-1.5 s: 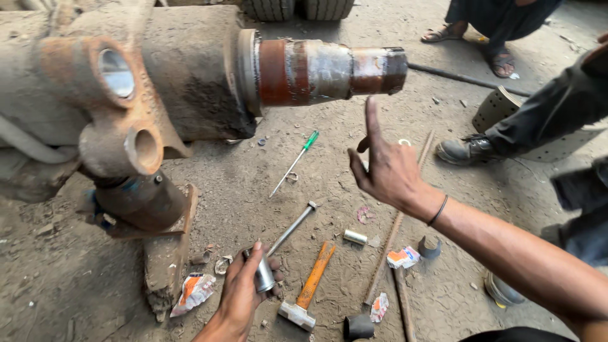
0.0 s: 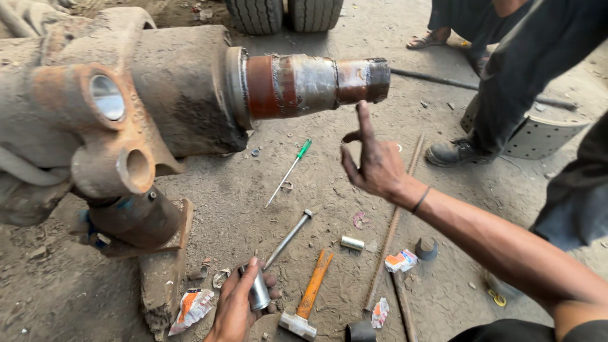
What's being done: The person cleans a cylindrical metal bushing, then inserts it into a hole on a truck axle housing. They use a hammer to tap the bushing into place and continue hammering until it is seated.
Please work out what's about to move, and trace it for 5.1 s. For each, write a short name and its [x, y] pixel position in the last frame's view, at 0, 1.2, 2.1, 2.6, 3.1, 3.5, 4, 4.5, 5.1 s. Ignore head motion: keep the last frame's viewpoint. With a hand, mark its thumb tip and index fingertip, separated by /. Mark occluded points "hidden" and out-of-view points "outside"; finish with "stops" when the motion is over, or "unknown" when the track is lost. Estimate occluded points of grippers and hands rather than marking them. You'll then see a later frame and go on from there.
shiny cylindrical metal bushing: [257, 290] [268, 289] [236, 260] [234, 246] [234, 250] [232, 252] [232, 253] [232, 253] [237, 256]
left hand: [252, 260]/[264, 267] [269, 258]/[276, 271] [232, 221]/[248, 238] [228, 206]/[245, 225] [228, 209]/[247, 229] [226, 211]/[247, 229] [226, 211]/[247, 230] [226, 213]/[246, 232] [233, 216]/[251, 236]
right hand: [344, 148]/[373, 102] [272, 193]/[249, 139] [186, 138]/[107, 66] [176, 111]/[86, 69] [188, 93]/[98, 42] [177, 89]/[113, 47] [184, 83]/[103, 10] [164, 112]/[92, 77] [178, 144]/[96, 62]

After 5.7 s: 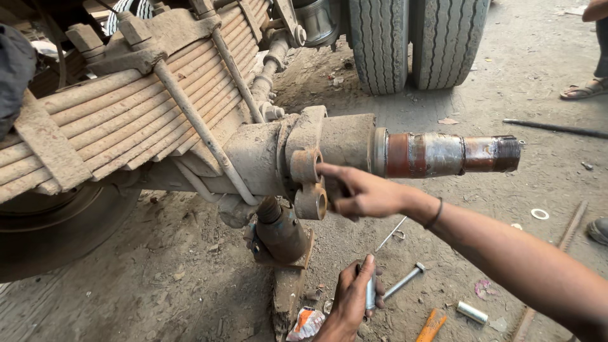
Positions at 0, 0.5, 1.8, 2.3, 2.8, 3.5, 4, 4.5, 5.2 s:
shiny cylindrical metal bushing: [370, 289] [370, 288] [371, 292] [370, 295] [359, 287] [356, 286] [355, 282] [361, 288] [360, 287]
left hand: [367, 257]/[380, 276] [367, 256]/[379, 275] [368, 256]/[380, 277] [367, 259]/[382, 279] [358, 254]/[371, 274] [353, 256]/[366, 273] [353, 254]/[366, 270] [358, 255]/[371, 273] [357, 255]/[372, 273]
right hand: [344, 206]/[318, 161] [346, 207]/[312, 169] [368, 165]/[341, 142] [362, 194]/[326, 156] [335, 206]/[331, 146] [345, 206]/[323, 175] [340, 222]/[323, 163] [343, 187]/[313, 171] [346, 198]/[331, 160]

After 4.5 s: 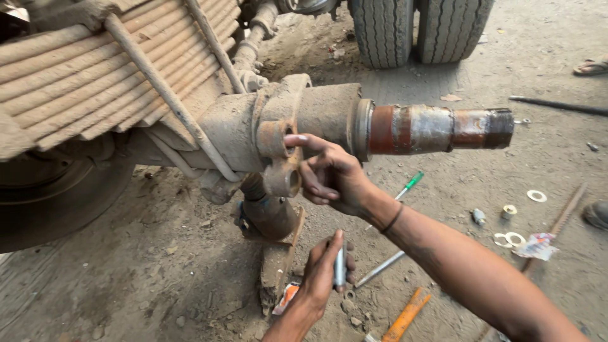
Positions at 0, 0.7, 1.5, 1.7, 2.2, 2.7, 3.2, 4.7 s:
shiny cylindrical metal bushing: [339, 266] [338, 265] [348, 249] [350, 258] [374, 254] [350, 233] [347, 232] [370, 253]
left hand: [337, 233]/[351, 251] [336, 233]/[352, 252] [346, 239]/[356, 228] [329, 231]/[369, 242] [352, 238]/[365, 238] [331, 227]/[343, 243] [342, 238]/[342, 235] [354, 253]/[364, 243]
right hand: [317, 160]/[287, 142] [323, 172]/[306, 131] [384, 248]/[367, 217] [382, 261]/[360, 227] [382, 271]/[373, 238] [386, 276]/[376, 255] [376, 258]/[360, 246] [386, 271]/[376, 245]

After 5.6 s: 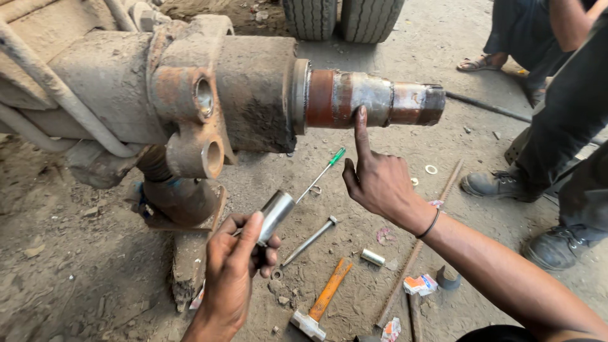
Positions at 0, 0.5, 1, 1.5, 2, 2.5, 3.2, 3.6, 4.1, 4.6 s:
shiny cylindrical metal bushing: [273, 218] [274, 219] [274, 215] [278, 220] [290, 226] [274, 218] [292, 228] [280, 219] [289, 226] [291, 221]
left hand: [255, 219]/[265, 225] [256, 217]/[266, 228] [254, 217]/[266, 223] [254, 215]/[270, 230] [278, 236]/[281, 220] [258, 219]/[266, 210] [281, 237]/[282, 222] [262, 227]/[269, 212] [260, 224]/[278, 221] [286, 241]/[282, 227]
right hand: [349, 161]/[369, 110] [349, 163]/[338, 125] [317, 230]/[297, 185] [319, 236]/[281, 221] [323, 247]/[294, 220] [308, 237]/[295, 211] [309, 212]/[289, 242] [310, 217]/[311, 204] [312, 239]/[314, 201] [311, 201]/[304, 225]

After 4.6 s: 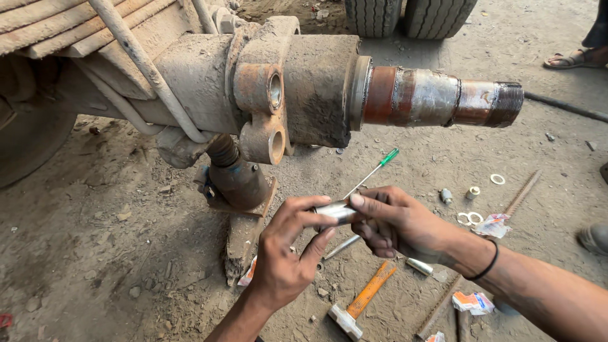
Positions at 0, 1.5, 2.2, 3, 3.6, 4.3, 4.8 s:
shiny cylindrical metal bushing: [339, 213] [340, 231] [331, 210] [323, 207] [343, 221] [345, 240] [323, 98]
left hand: [333, 231]/[331, 217] [313, 211]/[331, 228] [337, 228]/[335, 209] [337, 222]/[326, 212] [317, 218]/[348, 222] [345, 252]/[339, 260] [307, 224]/[307, 227]
right hand: [359, 196]/[350, 219] [363, 246]/[351, 242] [344, 213]/[337, 188] [338, 234]/[332, 190] [350, 219]/[316, 208] [345, 217]/[334, 243] [316, 107]/[316, 86]

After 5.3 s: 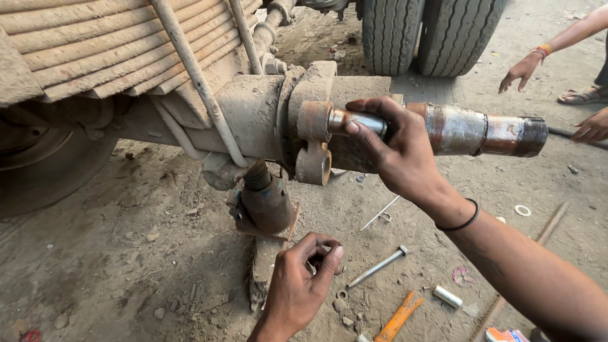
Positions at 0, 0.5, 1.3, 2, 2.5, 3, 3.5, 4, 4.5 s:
left hand: [340, 248]/[339, 253] [338, 244]/[336, 246] [307, 114]/[313, 89] [308, 116]/[315, 92] [308, 112]/[314, 94] [308, 114]/[312, 93] [311, 114]/[316, 91] [307, 112]/[314, 89] [309, 114]/[315, 95]
right hand: [348, 129]/[349, 110] [343, 128]/[346, 106] [341, 138]/[352, 113] [361, 101]/[359, 117] [365, 86]/[366, 105] [360, 82]/[358, 109] [357, 85]/[360, 113] [339, 105]/[351, 117] [341, 128]/[346, 111]

